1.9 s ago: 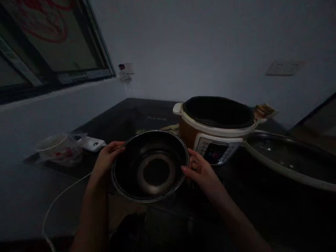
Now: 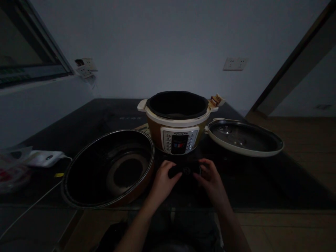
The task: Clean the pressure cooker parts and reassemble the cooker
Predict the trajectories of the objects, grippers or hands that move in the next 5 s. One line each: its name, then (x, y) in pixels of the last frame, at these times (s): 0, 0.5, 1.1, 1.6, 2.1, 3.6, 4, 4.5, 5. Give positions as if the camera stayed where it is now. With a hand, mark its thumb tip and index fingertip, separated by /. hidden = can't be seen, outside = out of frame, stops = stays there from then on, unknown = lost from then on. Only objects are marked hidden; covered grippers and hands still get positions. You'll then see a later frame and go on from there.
black-lined inner cooking pot: (110, 169) (110, 169) (119, 167) (120, 168) (119, 175) (128, 186) (127, 189) (134, 184) (130, 189)
dark cleaning cloth: (185, 172) (191, 183) (162, 160) (155, 175) (166, 199) (103, 241) (137, 215) (91, 232) (113, 239)
left hand: (179, 173)/(179, 168) (184, 193)/(182, 163) (79, 180)/(80, 169) (85, 195)/(65, 172) (85, 218)/(42, 202) (75, 238)/(34, 230) (76, 233)/(13, 236) (82, 231)/(40, 226) (66, 239)/(24, 228)

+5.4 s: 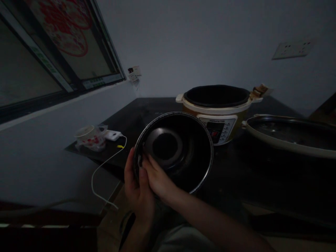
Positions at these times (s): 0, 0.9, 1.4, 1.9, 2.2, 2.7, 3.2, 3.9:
dark cleaning cloth: (145, 158) (145, 155) (146, 162) (163, 134) (157, 140) (161, 134) (155, 138) (159, 171)
left hand: (141, 166)/(130, 152) (145, 162)/(134, 149) (141, 162)/(132, 149) (147, 166)/(137, 152) (148, 166)/(137, 153) (150, 167)/(138, 152) (146, 164)/(135, 151) (146, 159)/(134, 145)
right hand: (139, 157)/(138, 143) (140, 146)/(137, 140) (138, 161)/(134, 154) (171, 121)/(162, 118) (166, 126)/(154, 127) (166, 121)/(158, 120) (163, 124)/(150, 127) (153, 175)/(150, 174)

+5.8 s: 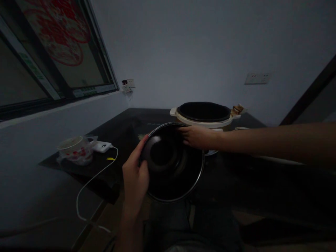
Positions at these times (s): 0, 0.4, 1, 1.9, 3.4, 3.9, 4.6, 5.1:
dark cleaning cloth: (183, 134) (180, 176) (166, 185) (165, 131) (150, 145) (159, 185) (174, 151) (149, 152)
left hand: (145, 160)/(147, 136) (145, 161)/(146, 136) (143, 160)/(143, 136) (143, 157)/(145, 133) (142, 161)/(140, 137) (140, 159)/(137, 138) (140, 160)/(135, 139) (139, 162)/(134, 140)
right hand: (190, 145)/(187, 145) (183, 180)/(180, 175) (170, 191)/(163, 186) (177, 140)/(168, 152) (149, 139)/(150, 130) (157, 190)/(152, 189) (171, 164)/(169, 149) (150, 166)/(140, 152)

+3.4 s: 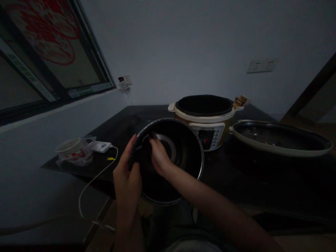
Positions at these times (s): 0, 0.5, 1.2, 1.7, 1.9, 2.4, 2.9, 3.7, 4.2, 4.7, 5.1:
dark cleaning cloth: (148, 144) (160, 185) (174, 149) (147, 151) (144, 160) (164, 143) (170, 172) (164, 178) (172, 149) (155, 140) (152, 160)
left hand: (138, 162)/(135, 137) (136, 160)/(131, 138) (136, 162)/(129, 139) (136, 163)/(128, 141) (132, 163)/(124, 143) (134, 165)/(126, 144) (136, 162)/(129, 139) (134, 163)/(127, 141) (136, 162)/(130, 140) (135, 158)/(130, 136) (135, 153)/(133, 131)
right hand: (146, 138)/(147, 128) (157, 189)/(152, 188) (171, 162)/(169, 147) (150, 165)/(139, 151) (148, 175)/(135, 169) (164, 157)/(160, 140) (166, 185)/(164, 171) (165, 186)/(166, 188) (169, 159)/(167, 150) (157, 148)/(146, 139) (163, 174)/(150, 170)

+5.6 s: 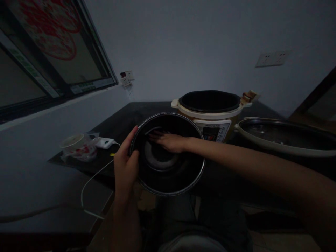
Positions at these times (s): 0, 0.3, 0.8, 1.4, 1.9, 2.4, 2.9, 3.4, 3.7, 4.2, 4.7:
dark cleaning cloth: (157, 137) (155, 156) (163, 160) (170, 141) (151, 153) (172, 145) (167, 160) (152, 176) (167, 177) (177, 147) (154, 139)
left hand: (139, 151)/(136, 128) (137, 152)/(134, 128) (138, 152)/(136, 128) (139, 153)/(136, 129) (138, 153)/(134, 130) (138, 155)/(133, 132) (140, 160)/(128, 135) (142, 161)/(130, 138) (141, 161)/(129, 139) (143, 163)/(131, 140) (143, 164)/(131, 140)
right hand: (162, 145)/(148, 139) (167, 163)/(152, 167) (173, 165)/(161, 171) (172, 151)/(165, 135) (159, 167)/(143, 157) (172, 161)/(165, 143) (156, 176)/(158, 159) (143, 182)/(134, 178) (164, 184)/(163, 184) (178, 155)/(171, 150) (152, 157)/(146, 139)

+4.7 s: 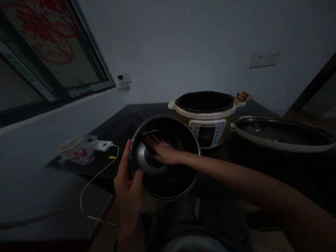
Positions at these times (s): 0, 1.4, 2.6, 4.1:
black-lined inner cooking pot: (165, 157) (166, 156) (173, 160) (168, 161)
dark cleaning cloth: (152, 141) (167, 169) (183, 177) (192, 168)
left hand: (141, 165)/(128, 142) (140, 166)/(130, 140) (145, 164)/(137, 142) (145, 169)/(148, 144)
right hand: (150, 158)/(143, 140) (160, 182)/(158, 170) (177, 199)/(181, 189) (195, 179)/(192, 179)

